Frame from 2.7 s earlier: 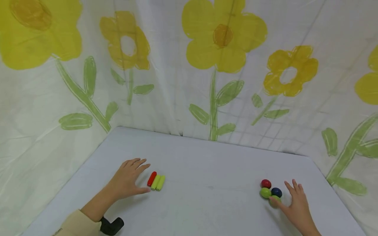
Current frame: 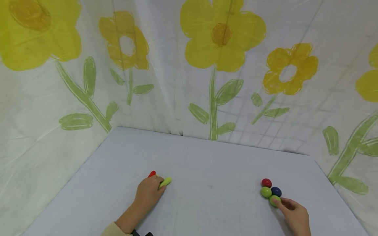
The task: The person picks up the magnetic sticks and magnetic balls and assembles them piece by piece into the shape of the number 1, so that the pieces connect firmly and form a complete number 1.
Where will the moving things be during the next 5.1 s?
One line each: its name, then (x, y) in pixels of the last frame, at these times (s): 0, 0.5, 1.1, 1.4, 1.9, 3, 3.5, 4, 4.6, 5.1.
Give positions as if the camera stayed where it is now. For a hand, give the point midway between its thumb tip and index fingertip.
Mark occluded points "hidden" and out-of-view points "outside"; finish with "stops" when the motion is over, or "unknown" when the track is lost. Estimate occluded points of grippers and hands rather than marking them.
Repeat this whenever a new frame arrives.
yellow-green magnetic stick: (165, 183) (175, 182) (197, 188) (205, 190) (209, 193) (210, 192) stops
green magnetic ball: (275, 201) (275, 201) (275, 201) (274, 201) (274, 201) (276, 200) (274, 195) (265, 186) (246, 175) (231, 171)
left hand: (162, 186) (173, 185) (195, 189) (202, 192) (206, 195) (207, 195) stops
right hand: (274, 198) (275, 199) (275, 198) (275, 198) (275, 199) (276, 197) (275, 192) (264, 185) (245, 174) (229, 170)

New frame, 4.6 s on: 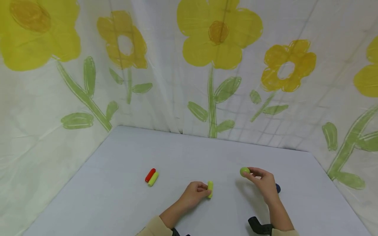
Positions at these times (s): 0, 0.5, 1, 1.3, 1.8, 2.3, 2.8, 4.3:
green magnetic ball: (245, 172) (230, 169) (218, 170) (214, 171) (212, 174) (212, 175) (211, 177) (211, 179)
right hand: (243, 171) (228, 168) (216, 168) (212, 171) (210, 173) (209, 174) (210, 177) (228, 182)

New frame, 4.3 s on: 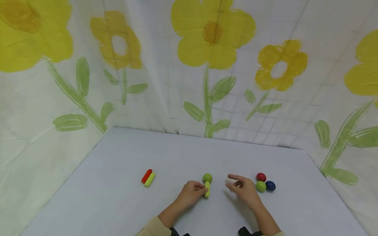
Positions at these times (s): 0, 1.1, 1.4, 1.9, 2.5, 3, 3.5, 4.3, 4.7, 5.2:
green magnetic ball: (260, 186) (260, 186) (260, 186) (260, 186) (258, 190) (257, 190) (255, 190) (244, 193) (237, 193) (227, 196)
right hand: (225, 181) (256, 181) (261, 182) (261, 185) (255, 188) (254, 189) (252, 190) (240, 193) (233, 194) (223, 197)

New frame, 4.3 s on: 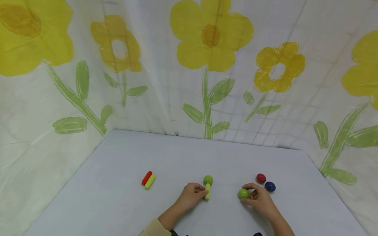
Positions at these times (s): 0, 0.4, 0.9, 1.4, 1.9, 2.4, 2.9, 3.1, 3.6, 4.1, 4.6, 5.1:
green magnetic ball: (243, 194) (237, 195) (226, 198) (216, 201) (210, 203) (205, 202) stops
left hand: (205, 193) (205, 193) (204, 191) (204, 191) (205, 190) (205, 191) (205, 191) (204, 191) (176, 180) (154, 178) (150, 179) (150, 182)
right hand: (240, 195) (233, 195) (223, 198) (212, 202) (206, 204) (204, 204) (205, 202) stops

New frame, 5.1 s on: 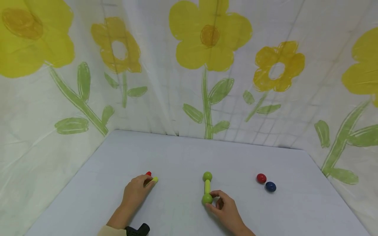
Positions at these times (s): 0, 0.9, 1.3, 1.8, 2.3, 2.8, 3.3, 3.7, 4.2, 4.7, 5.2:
yellow-green magnetic stick: (207, 187) (207, 186) (207, 185) (207, 181) (206, 179) stops
yellow-green magnetic stick: (153, 181) (156, 182) (160, 183) (171, 187) (175, 189) (184, 195) (191, 198) (192, 197) (197, 198) (199, 198) (200, 198)
green magnetic ball: (207, 176) (206, 176) (206, 174) (206, 171) (206, 170) stops
green magnetic ball: (207, 199) (206, 198) (207, 197) (207, 192) (206, 190) stops
left hand: (151, 182) (155, 183) (159, 181) (168, 185) (173, 187) (183, 193) (191, 196) (191, 195) (196, 197) (198, 197) (199, 197)
right hand: (205, 200) (205, 199) (205, 197) (205, 192) (205, 190) (205, 189) stops

